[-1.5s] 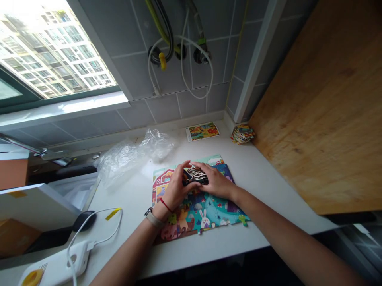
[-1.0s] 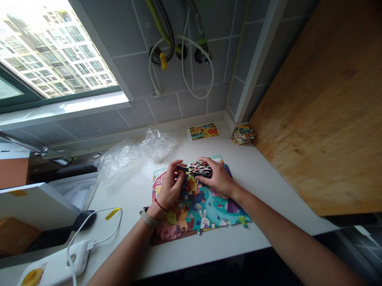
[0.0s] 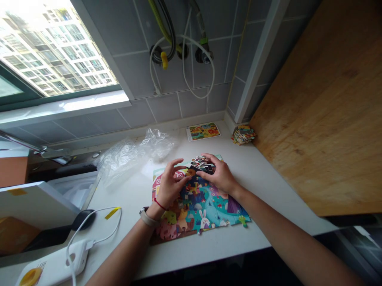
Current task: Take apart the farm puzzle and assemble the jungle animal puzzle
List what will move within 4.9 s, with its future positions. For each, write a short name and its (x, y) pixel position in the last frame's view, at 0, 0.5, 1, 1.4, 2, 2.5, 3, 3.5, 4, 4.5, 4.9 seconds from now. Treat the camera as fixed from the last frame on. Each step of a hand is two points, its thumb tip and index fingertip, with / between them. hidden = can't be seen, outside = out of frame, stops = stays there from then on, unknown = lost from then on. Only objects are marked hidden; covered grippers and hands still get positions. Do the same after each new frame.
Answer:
small bunch of blue puzzle pieces: hidden hidden hidden (179, 197) (180, 196) (180, 209) (181, 214) (188, 213) (196, 199) (196, 201) (194, 198)
left hand: (190, 176)/(183, 162) (187, 175)/(182, 166) (189, 174)/(185, 172) (185, 205)/(188, 178) (180, 199)/(179, 191) (181, 227)/(186, 207) (178, 229)/(183, 212) (190, 228)/(186, 212) (192, 212)/(195, 192) (191, 213)/(195, 191) (197, 209)/(191, 198)
right hand: (197, 173)/(199, 155) (201, 164)/(206, 150) (194, 181)/(193, 160) (201, 166)/(205, 150) (201, 168)/(203, 152) (199, 170)/(201, 153) stops

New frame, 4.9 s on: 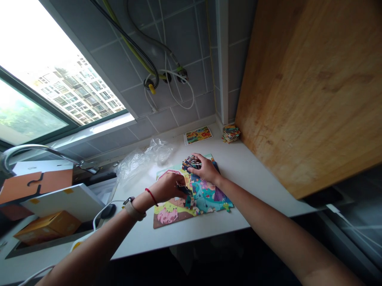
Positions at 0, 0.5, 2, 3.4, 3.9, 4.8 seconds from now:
thick stack of puzzle pieces: (192, 163) (192, 164) (205, 149) (207, 148) (219, 143) (217, 143)
small bunch of blue puzzle pieces: (184, 190) (188, 198) (195, 177) (205, 166) (210, 165) (211, 163)
left hand: (186, 198)/(182, 189) (189, 209)/(188, 197) (197, 191)/(195, 180) (200, 178)/(204, 163) (208, 175)/(208, 165) (210, 171)/(210, 161)
right hand: (189, 169)/(190, 154) (189, 170)/(189, 155) (203, 148)/(206, 145) (208, 144)/(209, 145) (216, 141)/(221, 140) (215, 141)/(220, 140)

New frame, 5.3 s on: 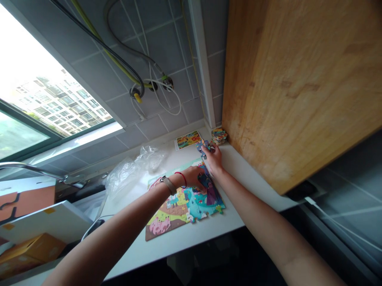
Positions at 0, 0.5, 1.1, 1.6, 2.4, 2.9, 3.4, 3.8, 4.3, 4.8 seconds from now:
small bunch of blue puzzle pieces: (204, 180) (202, 181) (196, 174) (192, 184) (186, 172) (188, 181) (196, 186) (195, 184) (195, 185) (183, 162)
left hand: (205, 193)/(201, 182) (204, 196)/(200, 178) (199, 189)/(195, 177) (190, 197)/(189, 182) (188, 182)/(184, 172) (189, 193)/(186, 183) (194, 201)/(194, 181) (193, 199)/(194, 176) (193, 198)/(193, 180) (190, 174)/(183, 164)

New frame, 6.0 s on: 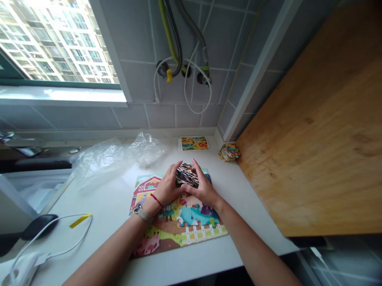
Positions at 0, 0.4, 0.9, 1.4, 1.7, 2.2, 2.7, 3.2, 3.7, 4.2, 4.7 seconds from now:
thick stack of puzzle pieces: (187, 175) (186, 178) (185, 178) (187, 177) (186, 180) (186, 180) (185, 178) (185, 181) (185, 178) (181, 177) (180, 180)
left hand: (186, 184)/(183, 161) (191, 192)/(185, 169) (192, 192)/(185, 167) (192, 194)/(184, 167) (193, 198)/(187, 170) (191, 200)/(187, 167) (187, 191)/(184, 170) (195, 200)/(189, 168) (191, 190)/(186, 167) (186, 191)/(184, 165) (181, 196)/(178, 160)
right hand: (184, 184)/(190, 159) (185, 179)/(184, 172) (189, 176)/(191, 175) (198, 168)/(196, 166) (195, 170)/(194, 168) (193, 169)/(193, 169) (197, 168)/(197, 167) (188, 171)/(185, 163) (195, 169)/(193, 167) (182, 184)/(179, 181) (177, 193)/(181, 163)

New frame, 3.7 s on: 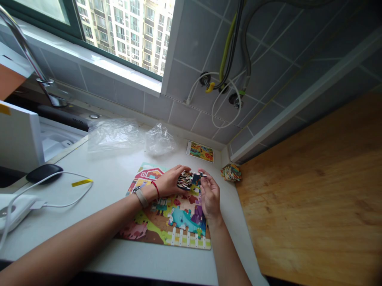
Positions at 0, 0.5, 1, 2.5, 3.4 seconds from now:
thick stack of puzzle pieces: (188, 180) (185, 179) (183, 181) (191, 181) (200, 182)
small clear plastic bag: (160, 141) (160, 141) (160, 141) (151, 138) (185, 160)
left hand: (188, 195)/(191, 171) (184, 194)/(190, 169) (178, 196)/(187, 162) (157, 155)/(160, 145) (184, 179)/(187, 167)
right hand: (202, 176)/(200, 174) (185, 186)/(183, 182) (176, 192)/(189, 166) (181, 188)/(194, 169) (199, 186)/(200, 169)

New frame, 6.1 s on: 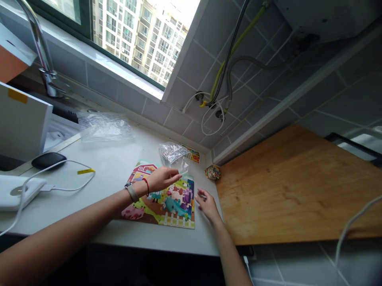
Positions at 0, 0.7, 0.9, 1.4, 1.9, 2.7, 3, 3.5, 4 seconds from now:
purple and blue puzzle section: (188, 193) (192, 189) (193, 188) (192, 185) (194, 178) (189, 183) (197, 177) (192, 183) (196, 176)
left hand: (181, 176)/(173, 184) (148, 207)/(155, 193) (153, 209)/(159, 197) (177, 206)/(182, 196) (186, 194)/(188, 186) (184, 187)/(187, 181) (186, 182)/(186, 180) (186, 181)/(186, 177) (154, 206)/(169, 189)

